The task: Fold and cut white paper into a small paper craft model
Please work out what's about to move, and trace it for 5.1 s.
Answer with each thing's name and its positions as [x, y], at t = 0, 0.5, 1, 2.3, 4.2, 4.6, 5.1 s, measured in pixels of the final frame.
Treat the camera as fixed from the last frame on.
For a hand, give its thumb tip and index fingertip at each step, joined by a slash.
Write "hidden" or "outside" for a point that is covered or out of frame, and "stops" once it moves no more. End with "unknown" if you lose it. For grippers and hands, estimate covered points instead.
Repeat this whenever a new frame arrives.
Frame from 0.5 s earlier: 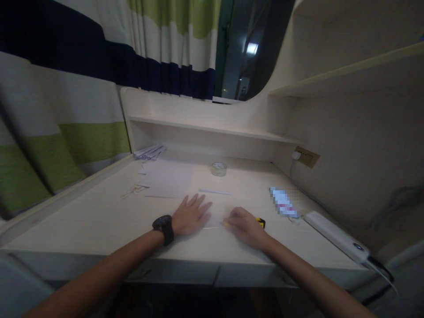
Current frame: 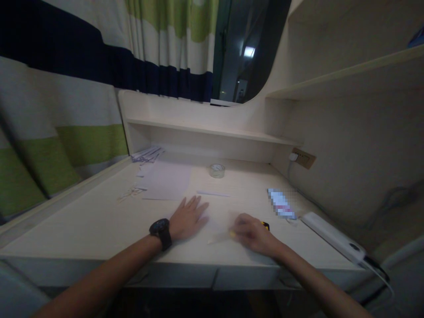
yellow utility knife: [244, 231] [253, 213] [252, 213] [249, 205] [255, 194] [251, 196] [251, 198]
folded white paper: [209, 224] [208, 221] [207, 222] [207, 213] [204, 205] stops
left hand: [207, 218]/[208, 204] [207, 216]/[202, 202] [204, 211]/[205, 204] [201, 217]/[207, 216] stops
right hand: [235, 237]/[230, 233] [250, 216]/[248, 214] [248, 214]/[246, 211] [243, 207]/[245, 198] [243, 193]/[241, 195] [238, 197]/[237, 198] [236, 200]/[235, 201]

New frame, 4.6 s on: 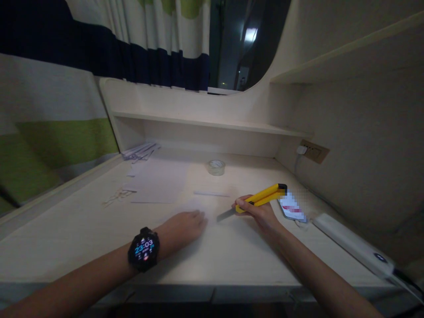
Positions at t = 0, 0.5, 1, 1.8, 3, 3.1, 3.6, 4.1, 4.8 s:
yellow utility knife: [256, 201] [256, 203] [257, 204] [259, 208] stops
folded white paper: [197, 209] [197, 209] [197, 209] [198, 226] [187, 229] [187, 229] [186, 220] stops
thin white paper strip: [211, 193] [211, 193] [211, 193] [211, 193] [212, 194] [212, 194] [222, 200] stops
left hand: [198, 226]/[206, 224] [199, 226]/[205, 225] [199, 226]/[206, 224] [203, 225]/[212, 220] [205, 230]/[213, 216] [206, 230]/[211, 216] [207, 230]/[210, 224] [213, 224]/[215, 224] [212, 223]/[213, 224]
right hand: [239, 202]/[238, 202] [237, 206]/[236, 205] [236, 207]/[235, 207] [235, 211]/[237, 213] [236, 219]/[234, 220] stops

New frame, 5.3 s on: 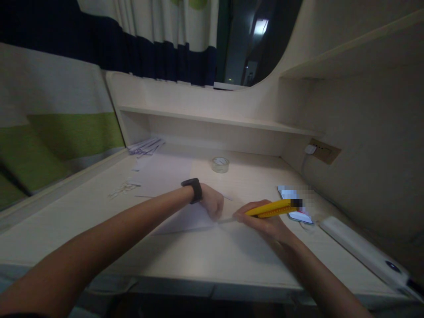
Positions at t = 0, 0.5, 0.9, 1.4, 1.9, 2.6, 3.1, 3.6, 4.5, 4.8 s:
yellow utility knife: [264, 210] [264, 210] [264, 210] [265, 206] [274, 198] [281, 195] [262, 201] [261, 208] [263, 209] [262, 211]
folded white paper: [190, 218] [190, 219] [191, 217] [191, 220] [195, 225] [231, 218] [215, 218] hidden hidden [204, 220]
left hand: [215, 221]/[215, 221] [214, 221]/[216, 221] [216, 220]/[217, 221] [214, 221]/[216, 221] [211, 220]/[220, 223] [228, 251]/[221, 255] [214, 257]/[207, 262] unknown
right hand: [240, 218]/[237, 218] [240, 217]/[237, 218] [240, 218]/[238, 218] [241, 211]/[241, 209] [263, 192]/[262, 194] [273, 186]/[274, 187] [246, 201]/[245, 204] [242, 210]/[242, 212] [242, 210]/[242, 212] [240, 213]/[240, 214]

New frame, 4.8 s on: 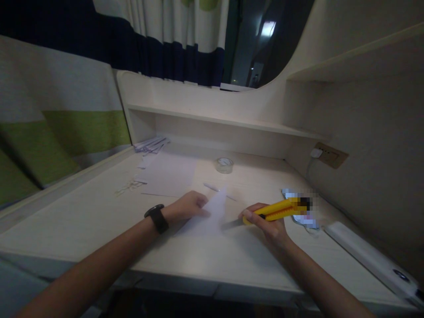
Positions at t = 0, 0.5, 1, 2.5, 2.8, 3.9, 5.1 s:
yellow utility knife: [268, 213] [268, 214] [269, 217] [271, 222] [271, 226] stops
left hand: [210, 216]/[208, 215] [210, 215]/[208, 215] [211, 218]/[211, 210] [209, 223]/[212, 209] [212, 220]/[211, 214] [211, 226]/[218, 215] [215, 227]/[220, 217]
right hand: [246, 213]/[246, 215] [244, 215]/[244, 217] [242, 219]/[242, 221] [242, 222]/[242, 225] [243, 227]/[242, 230] stops

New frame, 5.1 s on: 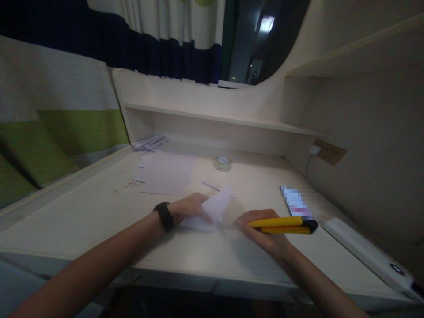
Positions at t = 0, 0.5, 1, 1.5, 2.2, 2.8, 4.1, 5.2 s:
yellow utility knife: [270, 225] [270, 226] [270, 225] [268, 227] [281, 227] [279, 239] [280, 242] [274, 242]
folded white paper: [212, 213] [213, 213] [211, 212] [209, 214] [212, 214] [210, 217] [205, 221] [207, 221]
left hand: [213, 224]/[219, 215] [213, 224]/[219, 214] [212, 224]/[218, 214] [212, 225]/[219, 213] [214, 215]/[213, 215] [211, 213]/[207, 218] [216, 213]/[215, 212] [217, 215]/[213, 208]
right hand: [241, 225]/[240, 230] [241, 226]/[241, 231] [242, 225]/[240, 230] [240, 227]/[240, 233] [250, 218]/[248, 220] [245, 225]/[245, 230] [247, 225]/[245, 226] [245, 227]/[240, 228]

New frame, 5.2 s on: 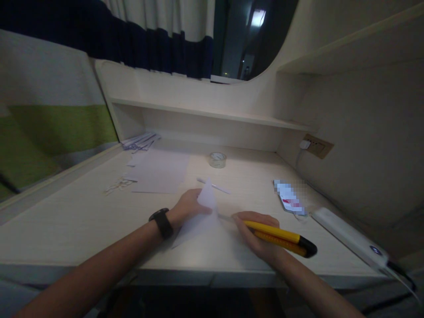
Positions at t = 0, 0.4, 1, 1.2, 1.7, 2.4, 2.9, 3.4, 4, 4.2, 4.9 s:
yellow utility knife: [267, 233] [267, 233] [266, 235] [266, 234] [266, 235] [279, 228] [283, 225] [267, 223] [271, 229] stops
folded white paper: [202, 217] [202, 217] [204, 218] [205, 218] [203, 217] [203, 213] [196, 225] [188, 228] [191, 224] stops
left hand: [212, 211]/[208, 204] [212, 210]/[210, 203] [213, 211]/[211, 202] [213, 211]/[211, 202] [212, 210]/[211, 204] [211, 211]/[211, 205] [204, 227]/[207, 218] [202, 224]/[209, 220] [207, 218]/[207, 219] stops
right hand: [239, 220]/[235, 221] [238, 221]/[234, 221] [239, 221]/[235, 224] [239, 221]/[235, 224] [238, 221]/[235, 226] [244, 216]/[241, 215] [252, 211]/[247, 211] [239, 218]/[237, 219] [240, 222]/[236, 225] [239, 224]/[235, 227] [239, 225]/[236, 231]

